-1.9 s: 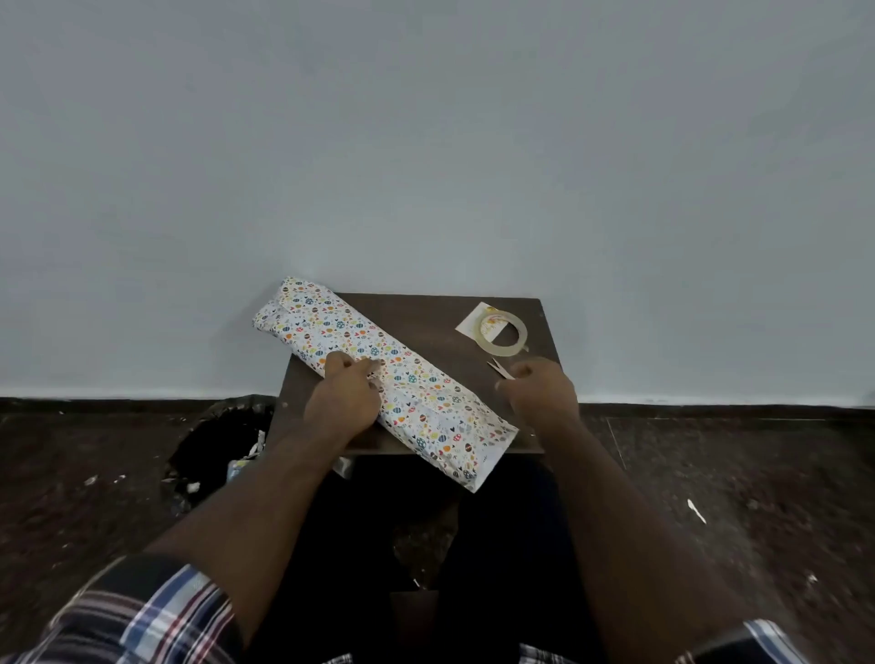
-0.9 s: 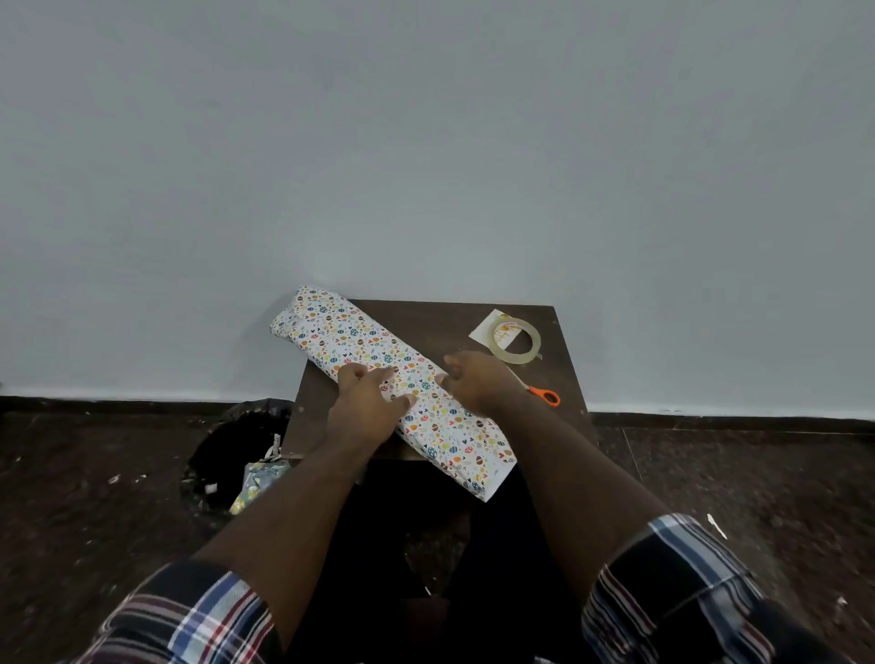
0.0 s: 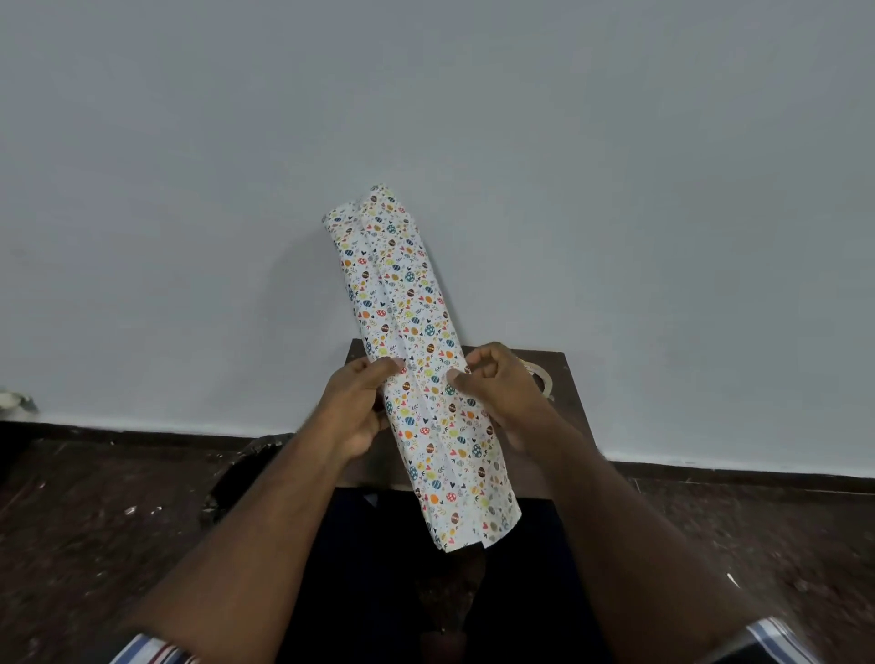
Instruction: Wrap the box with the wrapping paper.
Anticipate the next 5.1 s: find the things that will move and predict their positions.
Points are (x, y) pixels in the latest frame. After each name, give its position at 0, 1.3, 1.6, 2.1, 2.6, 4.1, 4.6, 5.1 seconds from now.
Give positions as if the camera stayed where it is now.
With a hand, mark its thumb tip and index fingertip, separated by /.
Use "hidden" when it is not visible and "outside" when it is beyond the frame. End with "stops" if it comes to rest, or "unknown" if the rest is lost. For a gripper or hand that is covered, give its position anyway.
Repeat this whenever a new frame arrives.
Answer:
patterned wrapping paper: (417, 367) (416, 368) (405, 367) (399, 371) (391, 360) (439, 370) (415, 368) (415, 363)
left hand: (405, 366)/(402, 363) (406, 365)/(409, 355) (406, 368)/(403, 358) (409, 375)/(399, 370) (397, 349)/(407, 353) (422, 390)/(423, 385) (413, 367)/(408, 366) (417, 370)/(405, 366)
right hand: (448, 377)/(466, 368) (396, 397)/(439, 330) (428, 364)/(427, 368) (424, 381)/(420, 379) (422, 394)/(416, 390) (440, 382)/(442, 376) (443, 408)/(446, 401) (472, 429)/(464, 428)

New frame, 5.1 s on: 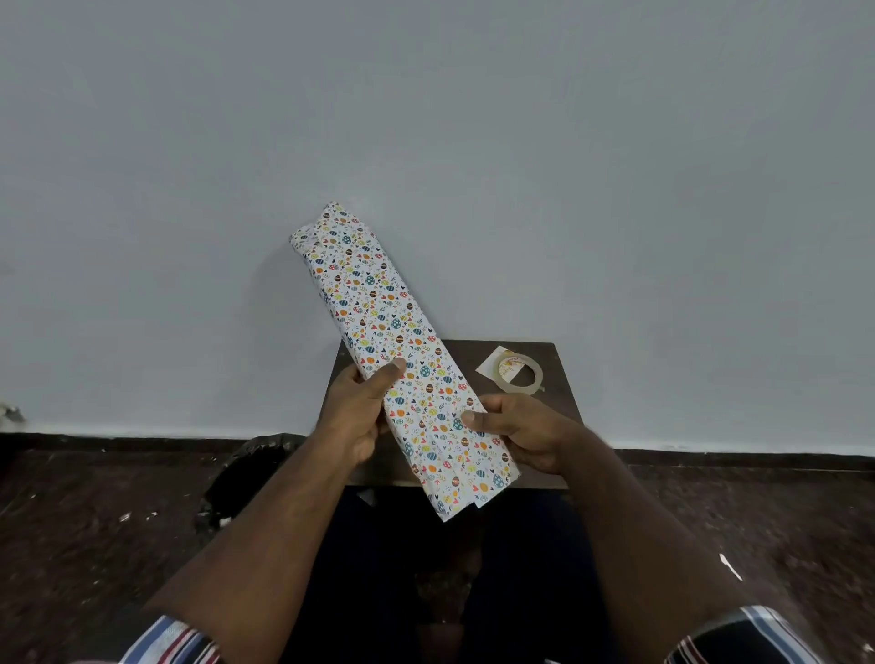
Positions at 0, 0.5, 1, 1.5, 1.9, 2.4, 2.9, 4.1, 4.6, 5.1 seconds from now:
patterned wrapping paper: (403, 359) (406, 362) (386, 371) (392, 394) (399, 399) (403, 413) (406, 417) (396, 421) (394, 427) (399, 435)
purple box: hidden hidden hidden hidden (391, 345) (398, 359) (403, 361) (384, 364) hidden hidden
left hand: (406, 365)/(395, 362) (403, 368)/(401, 363) (395, 376)/(390, 377) (390, 387)/(387, 394) (390, 389)/(384, 398) (389, 391)/(369, 408) (388, 394)/(379, 403) (364, 398)/(375, 403) (382, 404)/(370, 393) (387, 433)/(382, 398)
right hand: (463, 422)/(455, 422) (444, 403)/(451, 392) (414, 402)/(439, 342) (425, 421)/(436, 362) (445, 383)/(432, 403) (438, 399)/(427, 407) (434, 399)/(422, 392) (420, 433)/(424, 403) (407, 447)/(399, 441) (415, 430)/(402, 414)

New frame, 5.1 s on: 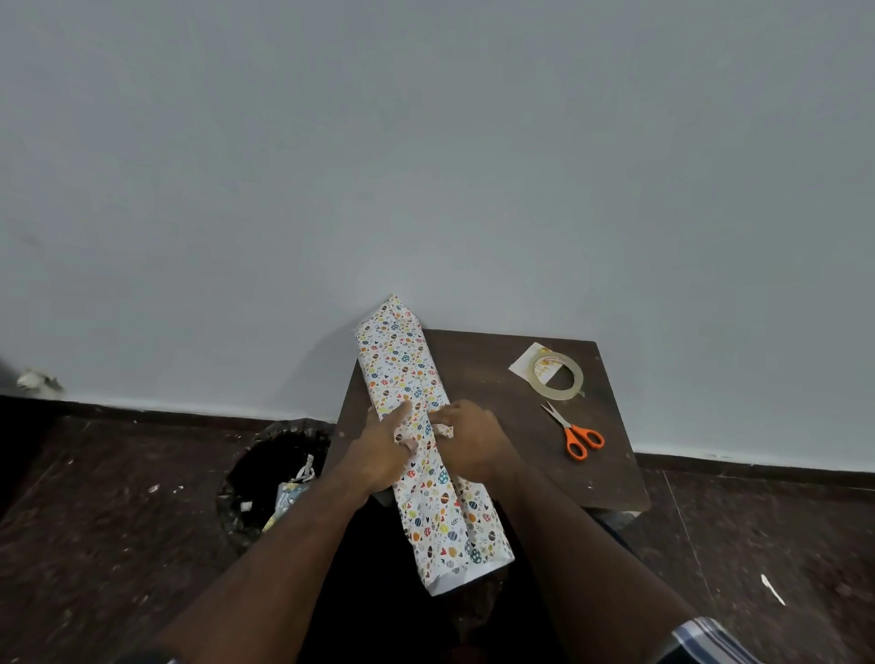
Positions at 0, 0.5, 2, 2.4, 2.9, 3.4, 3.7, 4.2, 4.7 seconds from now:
patterned wrapping paper: (424, 438) (425, 438) (430, 435) (435, 441) (442, 438) (449, 436) (442, 435) (428, 436) (404, 399)
left hand: (411, 436)/(407, 397) (408, 429)/(390, 393) (445, 412)/(393, 395) (401, 407)/(398, 415) (428, 412)/(427, 417) (440, 416)/(456, 419) (439, 455)/(444, 417) (439, 472)/(421, 404) (426, 424)/(385, 376)
right hand: (442, 436)/(428, 415) (434, 434)/(457, 447) (427, 437)/(447, 400) (433, 444)/(453, 403) (434, 443)/(458, 392) (449, 430)/(471, 392) (449, 426)/(466, 402) (433, 450)/(444, 408) (417, 417)/(421, 384)

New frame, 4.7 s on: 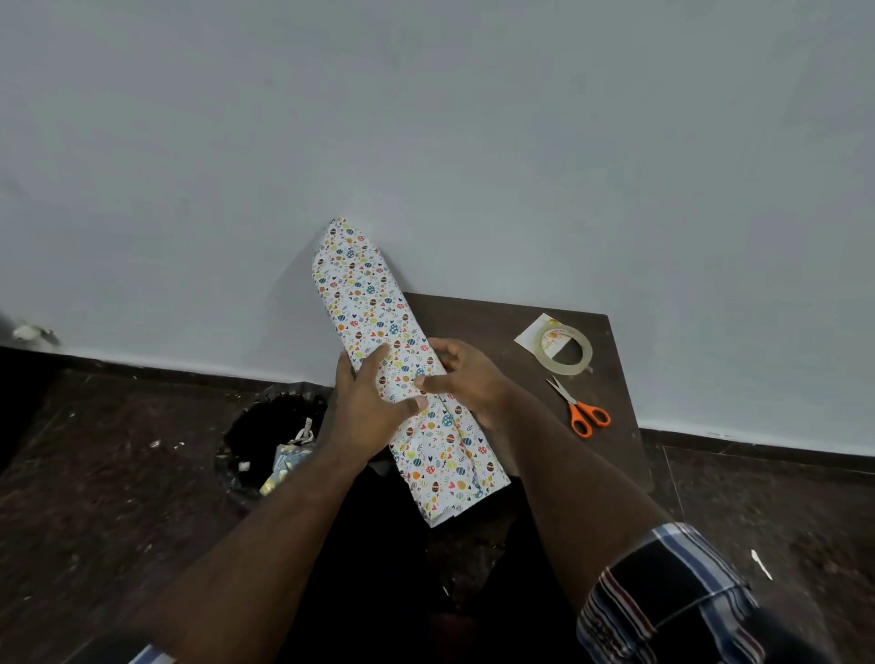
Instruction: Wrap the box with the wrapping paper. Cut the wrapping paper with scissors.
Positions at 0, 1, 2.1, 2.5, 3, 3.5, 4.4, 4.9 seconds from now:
patterned wrapping paper: (403, 370) (403, 373) (393, 375) (395, 378) stops
orange-handled scissors: (578, 408) (578, 408) (578, 408) (564, 395) (571, 407) (488, 428) (494, 500) (482, 494)
left hand: (426, 397)/(384, 344) (458, 426)/(449, 398) (449, 472)/(442, 453) (450, 478)/(438, 462) (454, 477)/(439, 463) stops
right hand: (416, 388)/(422, 353) (443, 407)/(447, 385) (467, 399)/(472, 387) (581, 415)/(571, 408) (587, 417)/(591, 413) (507, 457)/(494, 438) (495, 514)/(486, 513) (480, 509)/(475, 503)

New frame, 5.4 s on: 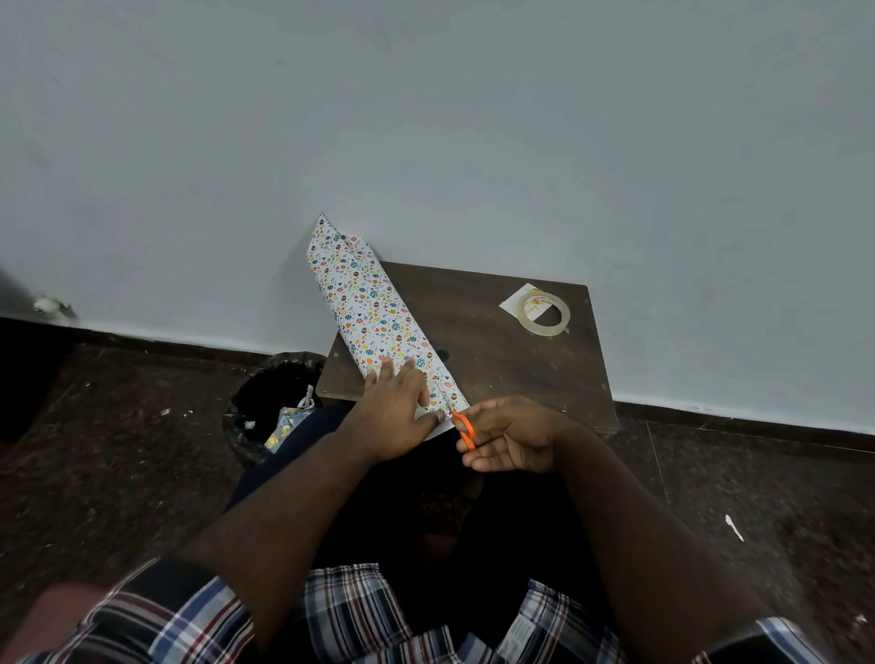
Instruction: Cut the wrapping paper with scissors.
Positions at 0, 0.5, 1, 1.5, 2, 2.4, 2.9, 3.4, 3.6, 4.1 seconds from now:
orange-handled scissors: (461, 423) (457, 421) (457, 421) (456, 418) (456, 417) (455, 414) (453, 413) (450, 407) stops
left hand: (439, 407)/(422, 400) (445, 408)/(424, 400) (431, 412)/(427, 411) (433, 406)/(428, 411) (434, 400)/(432, 409) (433, 401)/(438, 408) (436, 404)/(434, 406) stops
right hand: (459, 429)/(453, 428) (456, 428)/(451, 428) (456, 429)/(451, 428) (455, 423)/(452, 425) (456, 421)/(452, 425) (453, 419)/(452, 422) (452, 418)/(450, 421) (450, 412)/(447, 415) (452, 412)/(450, 413) (459, 411)/(453, 413)

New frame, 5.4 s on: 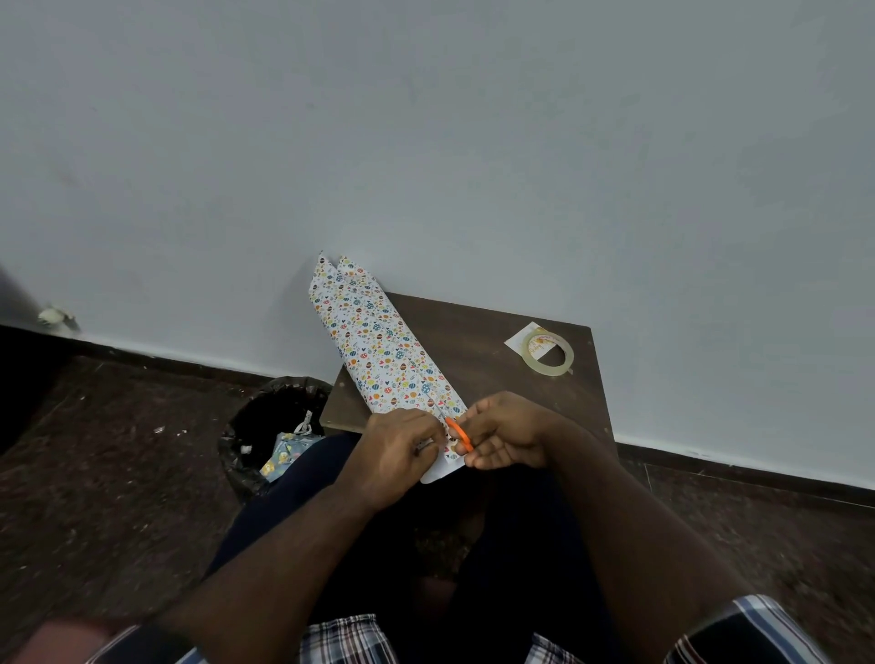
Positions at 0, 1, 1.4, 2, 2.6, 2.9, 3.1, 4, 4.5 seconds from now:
orange-handled scissors: (455, 429) (450, 416) (447, 415) (445, 412) (442, 405) (441, 403) (440, 401) (435, 396) (433, 390)
right hand: (460, 434)/(457, 436) (456, 423)/(454, 426) (454, 423)/(450, 425) (450, 417)/(446, 418) (448, 411)/(445, 415) (445, 410)/(443, 412) (439, 408)/(441, 412) (442, 402)/(437, 406) (432, 393)/(434, 400)

